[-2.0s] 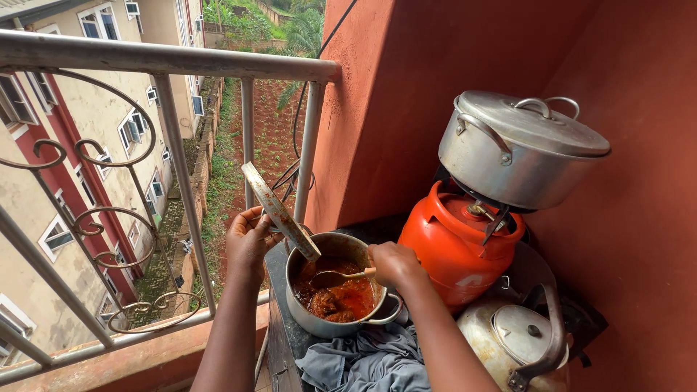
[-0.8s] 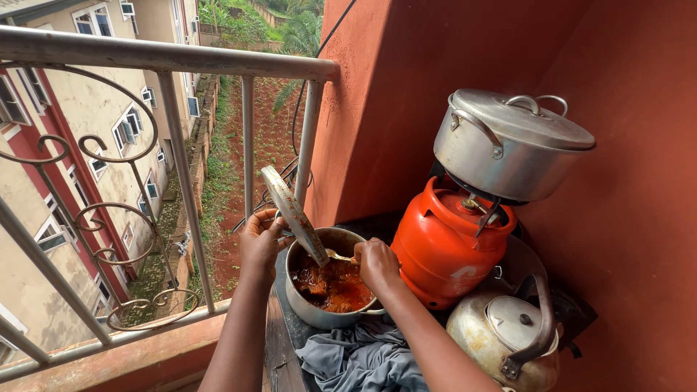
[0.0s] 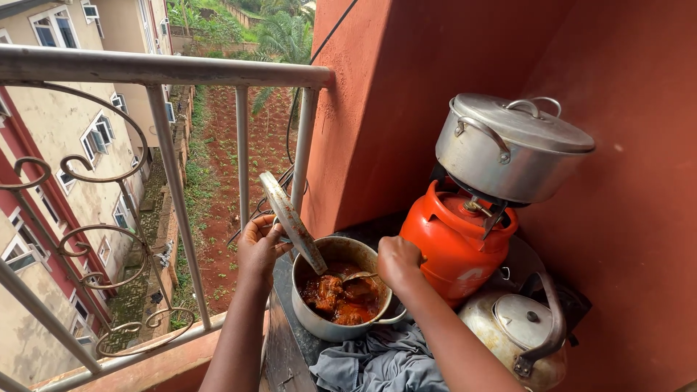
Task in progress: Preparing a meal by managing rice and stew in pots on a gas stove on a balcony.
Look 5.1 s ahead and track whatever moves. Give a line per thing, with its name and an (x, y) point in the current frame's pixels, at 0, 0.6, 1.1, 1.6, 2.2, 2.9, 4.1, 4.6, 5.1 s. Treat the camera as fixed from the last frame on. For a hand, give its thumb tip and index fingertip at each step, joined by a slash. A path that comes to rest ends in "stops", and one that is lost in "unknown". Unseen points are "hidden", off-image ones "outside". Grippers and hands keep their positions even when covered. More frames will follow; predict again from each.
small aluminium pot lid: (292, 223) (294, 222) (291, 219) (290, 221) (283, 219) (281, 218) (296, 222) (306, 212) (339, 214)
metal spoon with wooden handle: (364, 275) (367, 277) (364, 305) (353, 290) (344, 269) (338, 273) (347, 282) (354, 282) (354, 282)
left hand: (279, 223)/(278, 218) (278, 221)/(277, 216) (275, 220)/(274, 214) (272, 220)/(272, 216) (264, 218)/(264, 213) (261, 217)/(262, 212) (274, 217)/(275, 210) (287, 204)/(288, 195) (332, 198)/(334, 196)
right hand: (392, 260)/(389, 257) (377, 261)/(380, 257) (373, 303)/(379, 303) (364, 293)/(375, 303) (352, 272)/(355, 267) (347, 274)/(348, 273) (352, 284)/(368, 274) (367, 224)/(364, 213) (368, 206)/(370, 204)

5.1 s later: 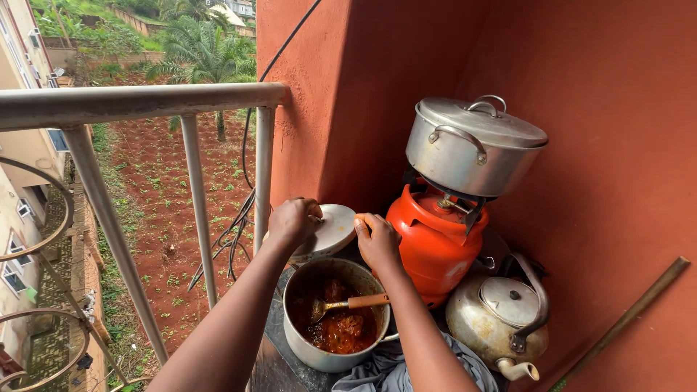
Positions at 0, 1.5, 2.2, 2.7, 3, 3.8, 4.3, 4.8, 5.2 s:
small aluminium pot lid: (320, 231) (339, 260) (334, 255) stops
metal kettle with black handle: (498, 319) (498, 319) (498, 319) (498, 319) (498, 319) (513, 319) (512, 318) (538, 319) (520, 330)
left hand: (316, 218)/(318, 215) (345, 244)/(343, 242) (386, 237)/(387, 236) (461, 247)/(462, 245) (513, 249)/(507, 245) (549, 263)/(540, 261) (563, 273)/(542, 263) (587, 242)/(568, 244) (557, 245)/(542, 243)
right hand: (358, 220)/(357, 217) (354, 239)/(359, 250) (406, 234)/(400, 254) (468, 253)/(463, 254) (540, 241)/(531, 255) (548, 245)/(544, 263) (526, 235)/(528, 260) (561, 218)/(567, 245) (568, 241)/(562, 255)

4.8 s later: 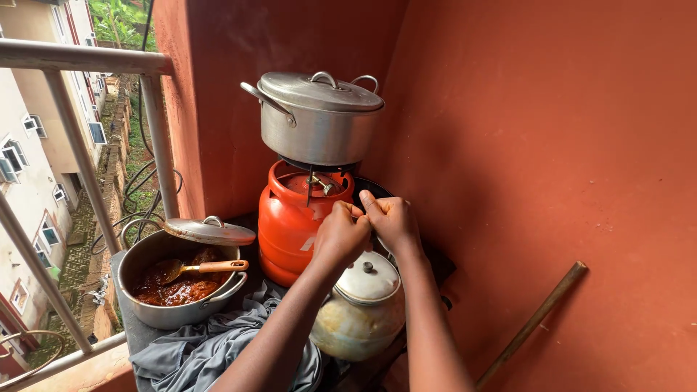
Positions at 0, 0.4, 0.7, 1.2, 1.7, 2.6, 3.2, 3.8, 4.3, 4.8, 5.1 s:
metal kettle with black handle: (357, 306) (317, 311) (279, 312) (244, 296) (195, 285) (161, 269) (148, 275) (131, 277) (134, 273) (202, 274) (248, 274)
left hand: (366, 215)/(356, 218) (317, 212)/(312, 211) (272, 211)/(271, 209) (226, 194)/(226, 193) (171, 177)/(178, 178) (127, 175)/(139, 179) (129, 175)/(141, 180) (132, 170)/(144, 175) (130, 159)/(145, 161) (207, 163)/(228, 174) (263, 182)/(264, 194)
right hand: (365, 193)/(377, 224) (326, 208)/(329, 225) (277, 230)/(280, 222) (217, 208)/(227, 204) (158, 202)/(174, 200) (134, 178)/(147, 180) (130, 178)/(141, 184) (119, 180)/(129, 183) (137, 171)/(151, 174) (219, 182)/(232, 183) (272, 184)/(280, 191)

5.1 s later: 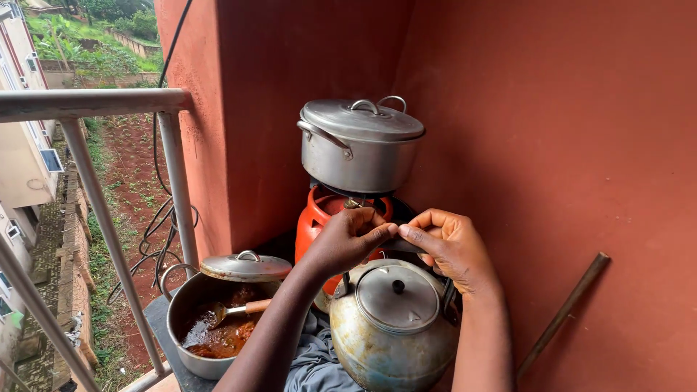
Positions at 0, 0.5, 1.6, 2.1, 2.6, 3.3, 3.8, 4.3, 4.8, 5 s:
metal kettle with black handle: (393, 324) (421, 335) (398, 323) (400, 325) (405, 327) (409, 326) (422, 317) stops
left hand: (395, 229)/(386, 238) (450, 246)/(438, 259) (438, 255)/(434, 274) (430, 255)/(424, 272) (428, 249)/(422, 262) (421, 247)/(419, 247) (407, 246)/(399, 228) (310, 242)/(313, 219) (233, 232)/(239, 215) (222, 227)/(229, 218)
right hand: (406, 230)/(410, 235) (446, 231)/(447, 242) (420, 226)/(425, 250) (416, 230)/(425, 253) (418, 225)/(420, 246) (429, 222)/(421, 228) (413, 236)/(415, 226) (337, 235)/(337, 228) (246, 242)/(249, 235) (234, 240)/(238, 233)

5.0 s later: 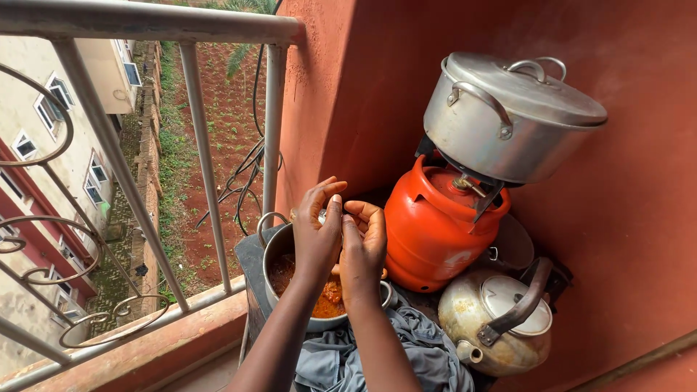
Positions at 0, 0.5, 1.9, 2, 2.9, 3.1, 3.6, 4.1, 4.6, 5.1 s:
small aluminium pot lid: (323, 218) (339, 230) (336, 232) (341, 222) (306, 234) (298, 244) (293, 246) (286, 251) (277, 259) (265, 258)
metal spoon with wooden handle: (335, 269) (335, 269) (333, 275) (335, 277) (346, 256) (351, 258) (381, 291) (377, 301) (363, 316) (342, 259)
left hand: (336, 199)/(343, 188) (333, 215)/(329, 208) (337, 208)/(336, 208) (340, 196)/(337, 199) (289, 232)/(289, 217) (281, 243)/(280, 227) (274, 249)/(273, 233) (269, 251)/(264, 238) (257, 259)/(256, 246) (248, 259)/(243, 248)
right hand: (346, 215)/(349, 207) (354, 224)/(357, 220) (363, 268)/(364, 261) (364, 275)/(363, 267) (362, 256)/(359, 259) (369, 253)/(365, 259) (397, 292)/(401, 283) (408, 298)/(391, 295) (376, 316)/(388, 316) (355, 263)/(360, 263)

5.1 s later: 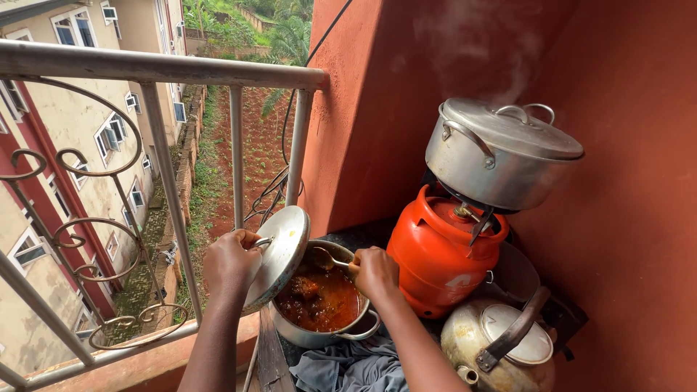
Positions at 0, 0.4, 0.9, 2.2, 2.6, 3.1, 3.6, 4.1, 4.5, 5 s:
metal spoon with wooden handle: (342, 265) (332, 275) (324, 282) (343, 271) (358, 266) (361, 306) (334, 296) (333, 266) (347, 269) (367, 270)
left hand: (260, 250)/(256, 241) (254, 250)/(250, 242) (262, 250)/(256, 243) (256, 249)/(252, 242) (251, 248)/(249, 241) (252, 245)/(248, 240) (251, 249)/(249, 242) (245, 252)/(242, 245) (246, 257)/(242, 250) (247, 264)/(242, 257)
right hand: (353, 267)/(357, 267) (357, 275)/(341, 273) (339, 280)/(329, 280) (363, 262)/(355, 265) (384, 255)/(381, 254) (387, 291)/(373, 293) (356, 296)/(349, 298) (352, 268)/(345, 263) (378, 262)/(363, 267) (385, 265)/(385, 264)

